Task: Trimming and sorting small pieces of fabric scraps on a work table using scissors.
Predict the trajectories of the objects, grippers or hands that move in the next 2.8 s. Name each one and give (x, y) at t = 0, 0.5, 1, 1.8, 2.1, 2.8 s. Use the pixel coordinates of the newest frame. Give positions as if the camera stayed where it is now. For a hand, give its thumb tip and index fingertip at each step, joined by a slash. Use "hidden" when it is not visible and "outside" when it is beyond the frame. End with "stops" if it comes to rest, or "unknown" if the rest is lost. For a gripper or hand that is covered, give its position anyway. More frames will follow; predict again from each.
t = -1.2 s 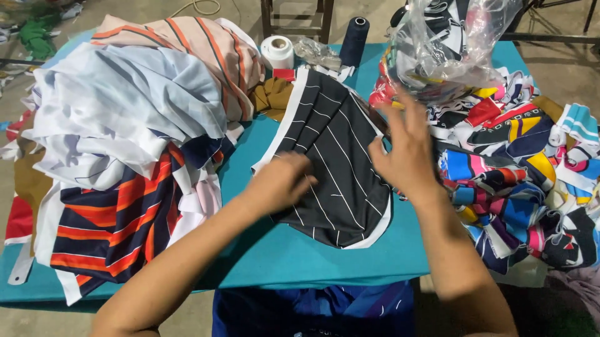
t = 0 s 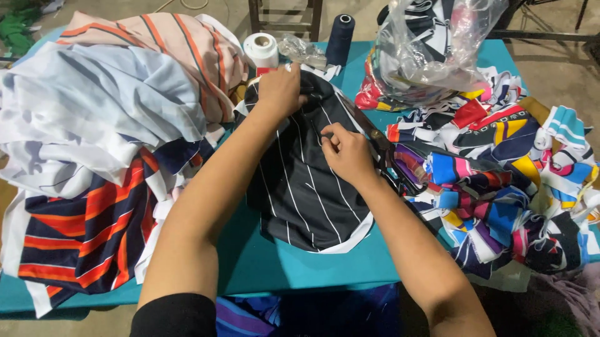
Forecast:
black fabric piece with white pinstripes: (307, 168) (307, 163) (293, 142) (292, 134) (293, 141) (294, 183)
left hand: (306, 101)/(294, 72) (311, 143)/(307, 133) (283, 196)/(284, 196) (265, 166)/(275, 171) (290, 208)/(282, 211) (319, 162)/(321, 160)
right hand: (326, 139)/(323, 135) (325, 152)/(331, 139) (328, 136)/(333, 128) (337, 132)/(338, 130) (330, 137)/(330, 135) (359, 134)/(375, 123)

